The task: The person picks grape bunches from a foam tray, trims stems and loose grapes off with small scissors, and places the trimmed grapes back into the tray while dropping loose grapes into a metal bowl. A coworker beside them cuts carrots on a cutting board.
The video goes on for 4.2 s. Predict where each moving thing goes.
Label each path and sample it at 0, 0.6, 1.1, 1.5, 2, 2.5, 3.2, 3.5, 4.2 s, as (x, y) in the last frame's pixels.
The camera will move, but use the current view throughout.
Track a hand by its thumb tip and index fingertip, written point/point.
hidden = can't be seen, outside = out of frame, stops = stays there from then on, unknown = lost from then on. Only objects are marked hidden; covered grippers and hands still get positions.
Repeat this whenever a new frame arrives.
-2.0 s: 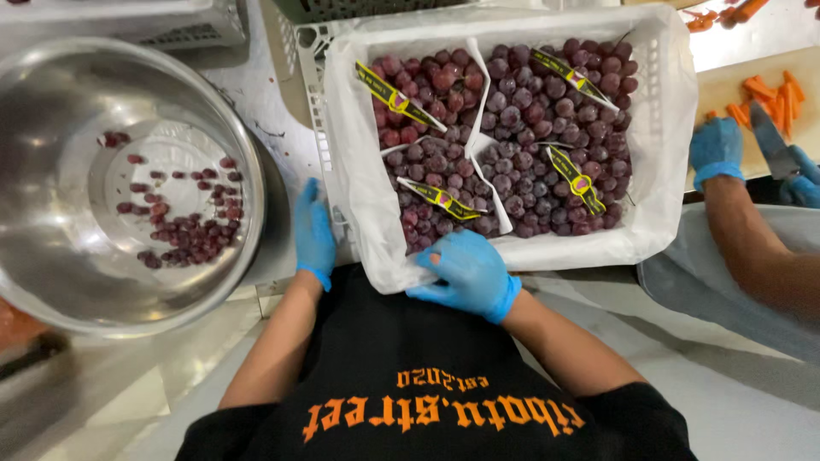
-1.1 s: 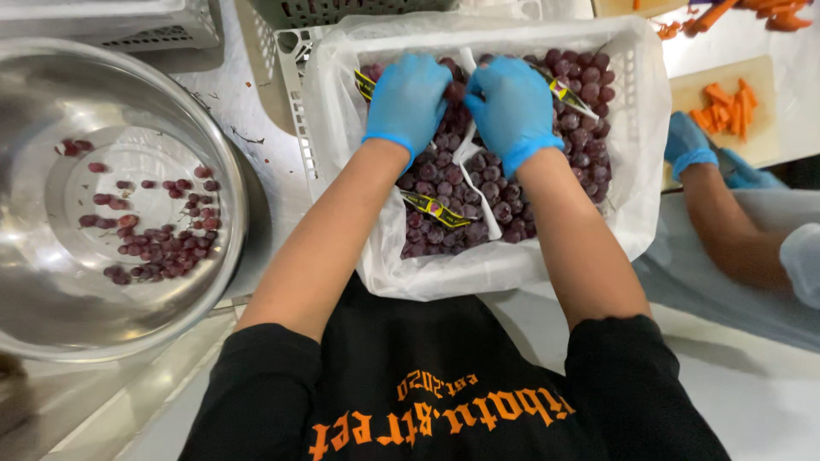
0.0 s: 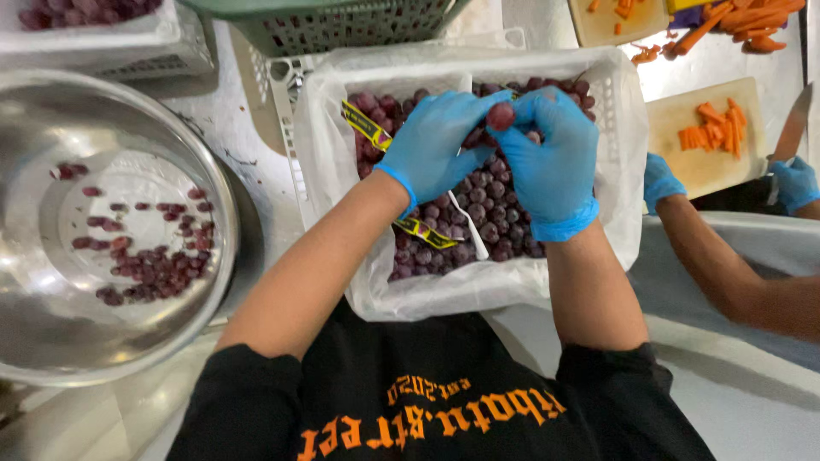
bunch of red grapes: (483, 138) (468, 195) (452, 199) (451, 209) (445, 206) (450, 199) (444, 204) (434, 191) (438, 196)
left hand: (493, 146)/(513, 83) (476, 175)/(493, 111) (436, 176)/(437, 166) (432, 183)/(430, 168) (446, 193)/(445, 183) (439, 190)/(440, 186) (432, 178)/(427, 179) (408, 152)/(415, 147) (422, 177)/(424, 164)
right hand: (494, 116)/(507, 118) (488, 136)/(494, 130) (462, 168)/(466, 129) (449, 191)/(443, 172) (454, 189)/(457, 186) (446, 195)/(450, 184) (452, 204)/(451, 204) (466, 179)/(465, 179) (434, 169)/(435, 158)

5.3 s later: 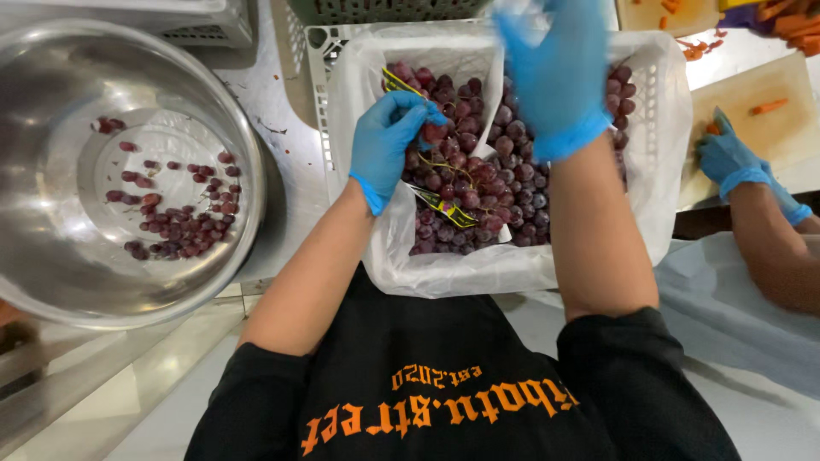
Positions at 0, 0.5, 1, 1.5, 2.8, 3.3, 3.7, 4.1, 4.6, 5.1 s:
bunch of red grapes: (459, 177) (458, 175) (464, 179) (470, 170) hidden (417, 143) (417, 143) (417, 143) (417, 143) (414, 157)
left hand: (420, 109)/(426, 108) (446, 153)/(456, 110) (443, 139)/(442, 128) (421, 132)/(427, 113) (484, 158)/(482, 154) (476, 161)/(476, 119) (503, 219)/(507, 148) (507, 244)/(516, 159) (380, 139)/(373, 113) (412, 137)/(407, 122)

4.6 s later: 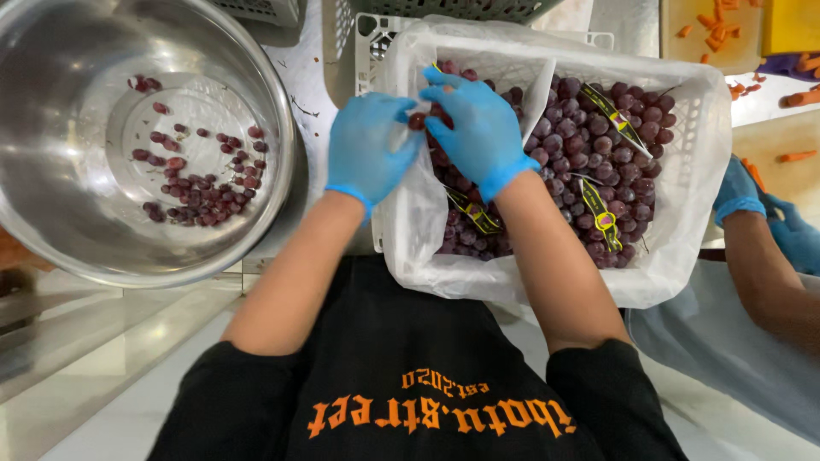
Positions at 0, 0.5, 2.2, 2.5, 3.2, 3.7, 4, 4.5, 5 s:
bunch of red grapes: (448, 156) (459, 154) (483, 158) (484, 153) (484, 153) (484, 153) (484, 153) (484, 153) (502, 162)
left hand: (413, 134)/(410, 108) (444, 137)/(442, 121) outside unknown
right hand: (438, 120)/(434, 98) (452, 128)/(455, 120) (508, 143)/(506, 144) (542, 153)/(544, 137) (417, 258)/(438, 179) (448, 272)/(454, 194) (470, 281)/(478, 200) (488, 182)/(494, 166) (503, 182)/(506, 174)

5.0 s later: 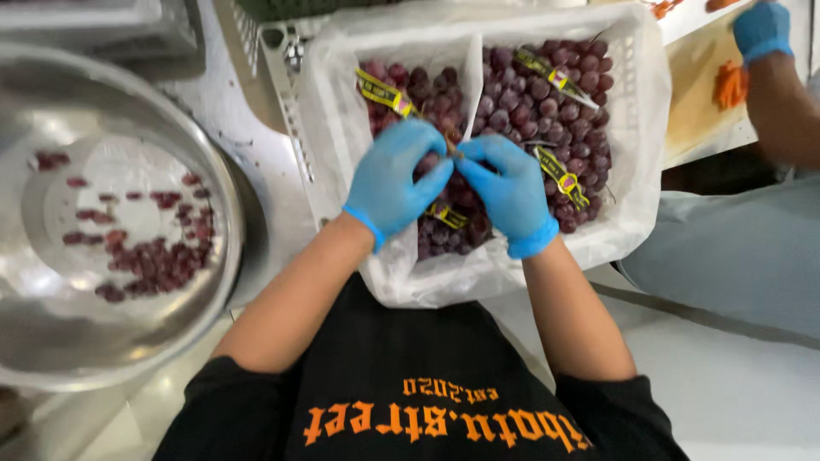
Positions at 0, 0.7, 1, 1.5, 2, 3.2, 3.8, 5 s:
bunch of red grapes: (448, 164) (472, 187) (484, 197) (487, 199) (484, 197) (481, 196) (494, 203) (484, 192)
left hand: (444, 169)/(438, 151) (480, 203)/(495, 165) (487, 191)/(486, 184) (483, 196)/(480, 191) (484, 196)/(475, 196) (480, 203)/(473, 195) (480, 213)/(478, 203) (459, 189)/(460, 182)
right hand: (458, 164)/(459, 155) (494, 195)/(499, 181) (500, 201)/(510, 183) (495, 199)/(499, 195) (496, 207)/(498, 202) (489, 195)/(495, 190) (493, 210)/(500, 199) (462, 190)/(469, 183)

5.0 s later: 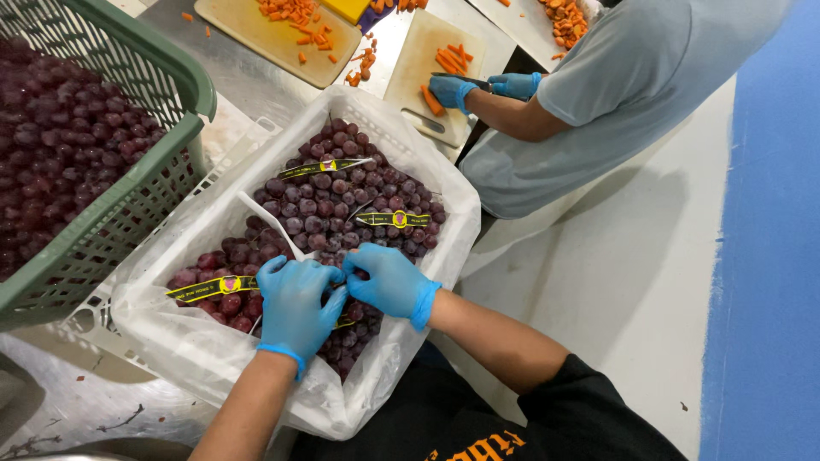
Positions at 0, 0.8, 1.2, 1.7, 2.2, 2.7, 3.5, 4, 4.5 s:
bunch of red grapes: (343, 292) (338, 287) (345, 297) (339, 291) (342, 299) (336, 300) (325, 303) (338, 295) (353, 299)
left hand: (343, 287)/(339, 282) (321, 262)/(322, 260) (335, 273)/(329, 272) (299, 249)/(298, 252) (306, 290)/(293, 274) (306, 295)/(301, 289) (295, 284)/(304, 278) (318, 288)/(314, 283) (357, 305)/(347, 286)
right hand: (348, 284)/(348, 274) (341, 274)/(336, 248) (337, 280)/(342, 269) (376, 269)/(383, 275) (414, 198)/(386, 207) (376, 188)/(371, 224) (336, 292)/(316, 276) (349, 303)/(343, 284) (369, 294)/(362, 284)

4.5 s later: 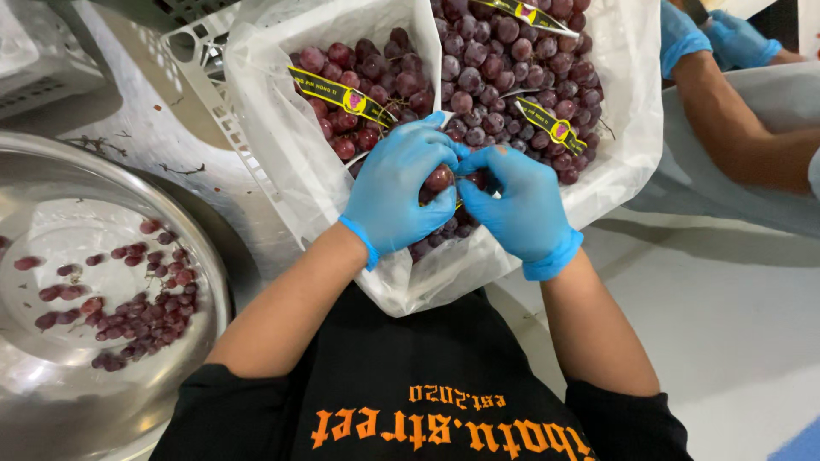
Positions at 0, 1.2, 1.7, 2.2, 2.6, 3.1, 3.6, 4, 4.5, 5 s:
bunch of red grapes: (448, 179) (432, 157) (411, 153) (417, 145) (433, 147) (434, 154) (438, 155) (437, 148) (424, 155) (442, 156)
left hand: (449, 188)/(453, 163) (404, 178)/(399, 121) (385, 166)/(392, 123) (418, 180)/(420, 169) (436, 162)/(436, 155) (405, 113)/(413, 114) (424, 175)/(445, 149) (438, 186)/(432, 179) (398, 117)/(399, 124) (414, 200)/(454, 139)
right hand: (465, 183)/(464, 169) (514, 187)/(503, 174) (404, 194)/(422, 169) (439, 175)/(436, 184) (452, 157)/(459, 163) (499, 139)/(482, 151) (452, 181)/(449, 178) (454, 183)/(452, 181) (490, 166)/(468, 152) (443, 176)/(462, 153)

